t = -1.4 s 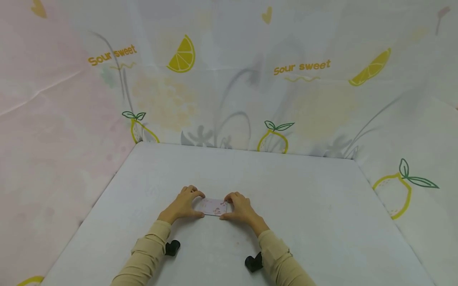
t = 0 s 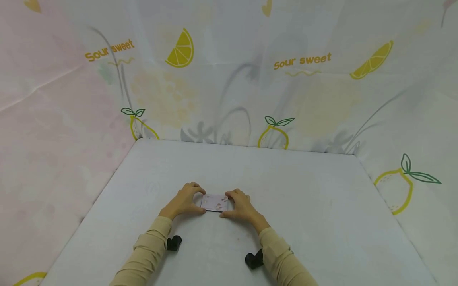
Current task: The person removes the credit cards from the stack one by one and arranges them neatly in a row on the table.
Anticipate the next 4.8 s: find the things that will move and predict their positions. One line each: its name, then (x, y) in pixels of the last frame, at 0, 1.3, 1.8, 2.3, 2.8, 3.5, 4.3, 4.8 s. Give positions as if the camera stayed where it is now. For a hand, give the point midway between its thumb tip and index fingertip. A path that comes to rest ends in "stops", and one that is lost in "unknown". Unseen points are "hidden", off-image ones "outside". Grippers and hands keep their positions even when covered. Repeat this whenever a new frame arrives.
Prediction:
pink floral credit card: (215, 203) (214, 202) (213, 201) (213, 198) (213, 192) (213, 188) stops
left hand: (201, 203) (200, 203) (199, 203) (199, 199) (200, 193) (200, 188) stops
right hand: (218, 205) (217, 205) (216, 204) (216, 201) (217, 195) (217, 190) stops

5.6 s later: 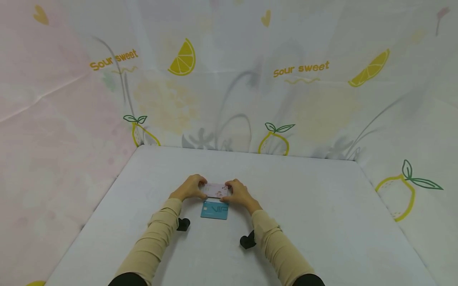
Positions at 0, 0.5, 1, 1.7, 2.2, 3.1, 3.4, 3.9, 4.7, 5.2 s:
pink floral credit card: (215, 191) (215, 191) (215, 191) (212, 190) (208, 190) (198, 189) stops
left hand: (203, 191) (204, 191) (202, 191) (199, 191) (194, 191) (184, 190) stops
right hand: (219, 193) (219, 193) (218, 193) (215, 192) (210, 192) (200, 191) stops

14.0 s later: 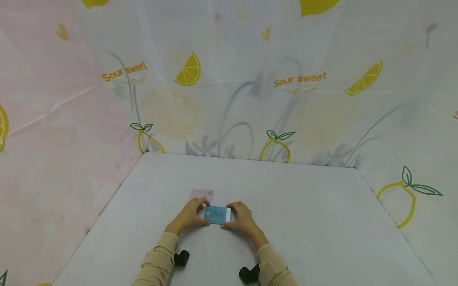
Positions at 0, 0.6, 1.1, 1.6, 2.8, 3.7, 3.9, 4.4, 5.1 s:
blue VIP credit card: (218, 214) (218, 215) (218, 215) (217, 215) (219, 211) (224, 201) (224, 199) (227, 197) (230, 197)
left hand: (205, 216) (205, 216) (205, 217) (205, 217) (207, 212) (212, 202) (213, 200) (215, 198) (219, 199)
right hand: (220, 217) (220, 217) (220, 218) (220, 218) (222, 214) (227, 204) (228, 202) (230, 200) (233, 199)

